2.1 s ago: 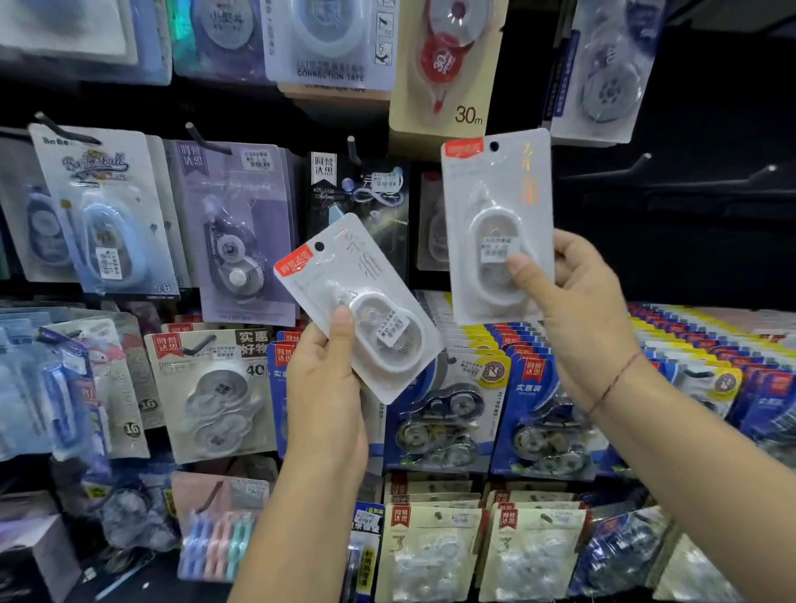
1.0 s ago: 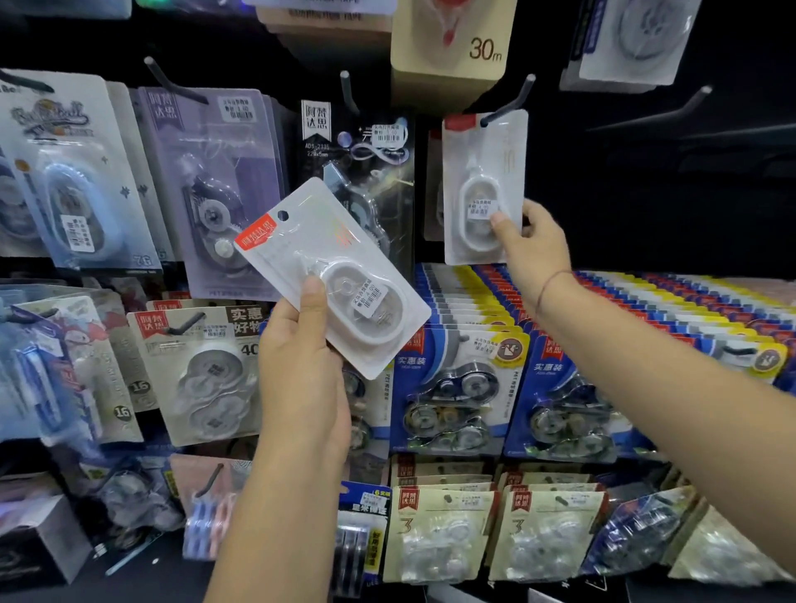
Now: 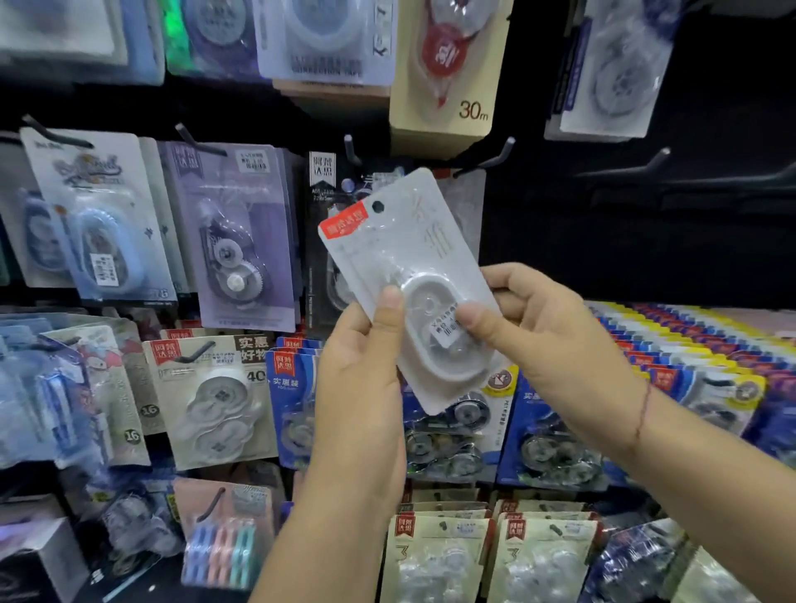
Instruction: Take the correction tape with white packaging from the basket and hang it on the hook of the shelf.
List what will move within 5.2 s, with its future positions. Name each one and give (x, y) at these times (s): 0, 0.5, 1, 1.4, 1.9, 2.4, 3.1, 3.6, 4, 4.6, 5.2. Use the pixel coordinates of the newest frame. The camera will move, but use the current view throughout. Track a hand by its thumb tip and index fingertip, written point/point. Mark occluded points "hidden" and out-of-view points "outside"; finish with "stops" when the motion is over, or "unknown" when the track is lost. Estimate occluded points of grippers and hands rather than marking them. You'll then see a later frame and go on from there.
white correction tape pack: (417, 292) (521, 224) (489, 230) (458, 221) (448, 227) stops
left hand: (400, 291)/(424, 277) (467, 375)/(438, 332) (440, 372)/(417, 356) (415, 366)/(400, 348) (448, 444)/(436, 415) outside outside outside outside outside outside
right hand: (459, 307)/(450, 283) (545, 232)/(545, 227) (504, 239)/(508, 240) (462, 229)/(468, 240) (511, 263)/(525, 261) outside outside outside outside outside outside

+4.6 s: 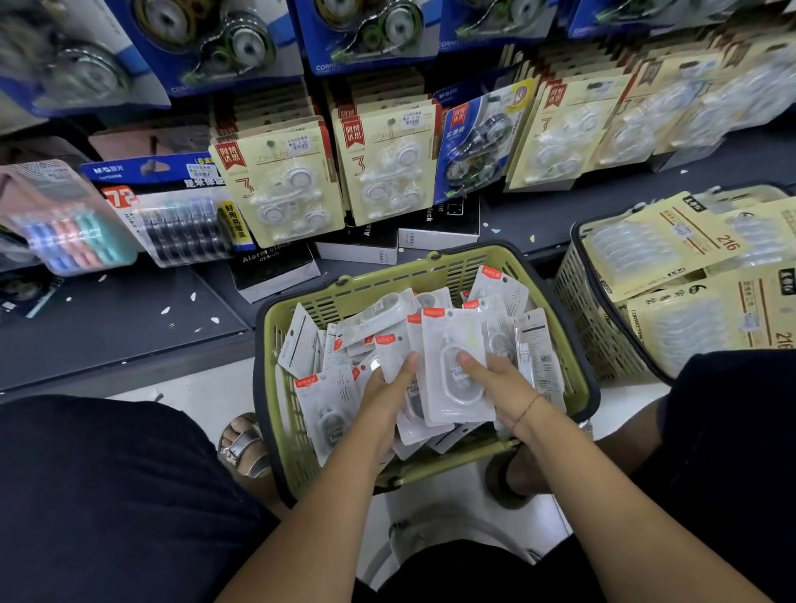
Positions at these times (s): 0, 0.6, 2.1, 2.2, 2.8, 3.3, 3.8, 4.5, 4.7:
white correction tape pack: (495, 333) (493, 343) outside outside hidden outside outside stops
white correction tape pack: (455, 367) (408, 373) outside outside outside outside outside outside hidden
left hand: (423, 343)/(408, 353) (424, 367)/(395, 357) outside outside outside outside outside outside outside
right hand: (449, 349)/(448, 354) (480, 341)/(492, 329) outside outside unknown

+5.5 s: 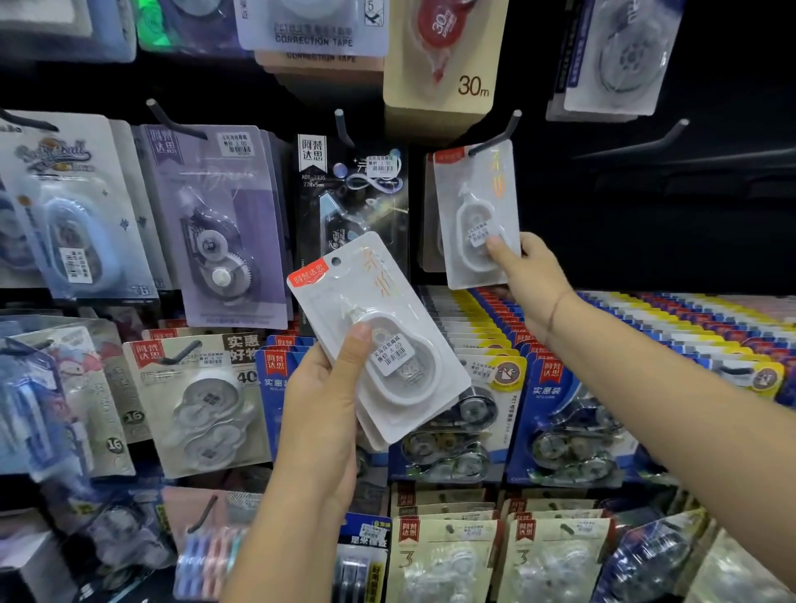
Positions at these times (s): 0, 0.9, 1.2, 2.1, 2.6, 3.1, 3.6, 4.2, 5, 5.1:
white correction tape pack: (478, 214) (461, 207) (461, 207) hidden hidden hidden hidden hidden hidden hidden
white correction tape pack: (379, 337) (424, 332) (514, 220) (461, 213) (459, 204) (459, 204) (459, 204) hidden hidden hidden
white correction tape pack: (373, 439) (347, 323) (361, 331) (350, 330) (389, 324) (527, 212) (490, 218) (468, 220) stops
left hand: (369, 326)/(377, 316) (391, 324)/(392, 310) (345, 314)/(363, 305) (337, 317)/(349, 300) (380, 313)/(391, 297) (385, 344)/(370, 327) (391, 363)/(369, 344) (376, 367)/(356, 330) outside outside
right hand: (486, 234)/(490, 240) (423, 363)/(450, 318) (519, 246)/(551, 209) (466, 222)/(488, 228) (430, 336)/(425, 306) (545, 212)/(552, 202) (502, 226)/(505, 224) (499, 264)/(524, 253) outside outside

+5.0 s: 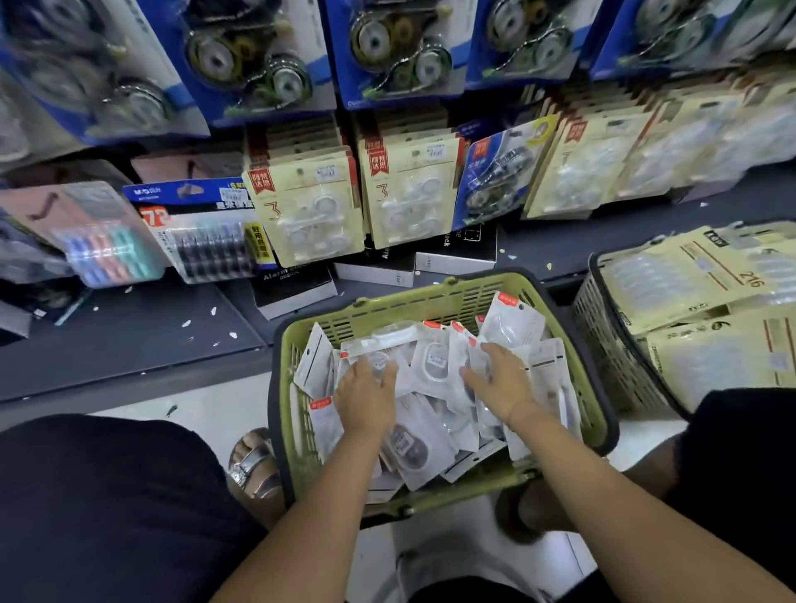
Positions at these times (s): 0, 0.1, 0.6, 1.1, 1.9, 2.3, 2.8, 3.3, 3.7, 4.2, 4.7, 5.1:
white correction tape pack: hidden hidden hidden hidden (488, 402) (499, 403) (491, 336) (454, 261) (289, 13) hidden hidden hidden
white correction tape pack: (378, 367) (378, 368) (393, 374) (403, 379) (428, 393) (439, 394) (440, 346) (404, 289) (299, 150) outside outside outside
white correction tape pack: hidden hidden hidden hidden (459, 363) (469, 360) (451, 279) (404, 203) outside hidden hidden hidden
left hand: (391, 360)/(370, 365) (393, 361)/(363, 360) (410, 385)/(377, 362) (425, 394)/(389, 363) (463, 387)/(415, 363) (475, 393)/(425, 367) (476, 341)/(442, 320) (417, 244)/(437, 262) (369, 142)/(357, 110) outside outside outside
right hand: (460, 367)/(480, 344) (449, 360)/(472, 338) (434, 371)/(461, 333) (444, 367)/(463, 344) (449, 366)/(472, 335) (456, 366)/(479, 338) (459, 289)/(490, 269) (460, 200)/(484, 193) (395, 53)/(428, 46) outside outside outside

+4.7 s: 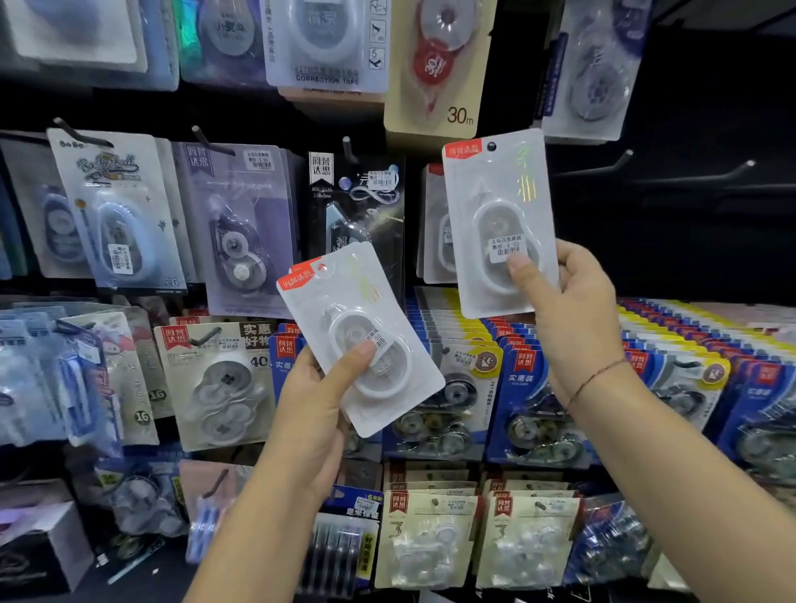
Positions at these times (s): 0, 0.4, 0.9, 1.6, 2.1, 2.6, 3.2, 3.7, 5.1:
white correction tape pack: (501, 224) (464, 227) (429, 243) (429, 243) (429, 243) hidden hidden hidden hidden
white correction tape pack: (361, 339) (356, 333) (364, 331) (480, 225) (500, 225) (467, 223) (467, 214) (467, 214) hidden
white correction tape pack: hidden hidden hidden (356, 319) (356, 320) (359, 316) (413, 288) (495, 221) hidden
left hand: (373, 347)/(364, 322) (374, 343)/(357, 321) (378, 348)/(363, 324) (362, 330)/(362, 315) (364, 331)/(363, 314) (370, 333)/(369, 317) (399, 316)/(411, 307) (377, 351)/(363, 332) outside
right hand: (516, 246)/(527, 237) (481, 244)/(490, 239) (461, 275)/(477, 263) (493, 256)/(512, 230) (518, 241)/(533, 223) (478, 247)/(479, 242) (442, 305)/(442, 288) (516, 235)/(515, 227) outside

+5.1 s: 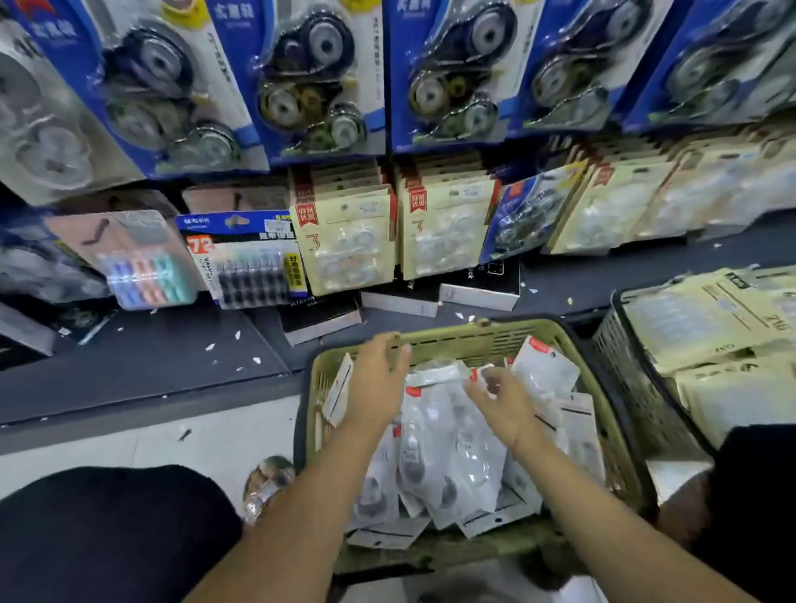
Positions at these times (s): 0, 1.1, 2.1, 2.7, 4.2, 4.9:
white correction tape pack: hidden (426, 444) (505, 356) outside outside outside
bunch of white correction tape packs: hidden (464, 455) (502, 418) (404, 87) outside outside
left hand: (406, 345)/(397, 336) (452, 439)/(402, 405) (519, 370)/(500, 363) outside/(379, 2) outside outside
right hand: (462, 385)/(475, 379) (435, 499)/(477, 419) (516, 408)/(511, 339) (400, 79)/outside outside outside

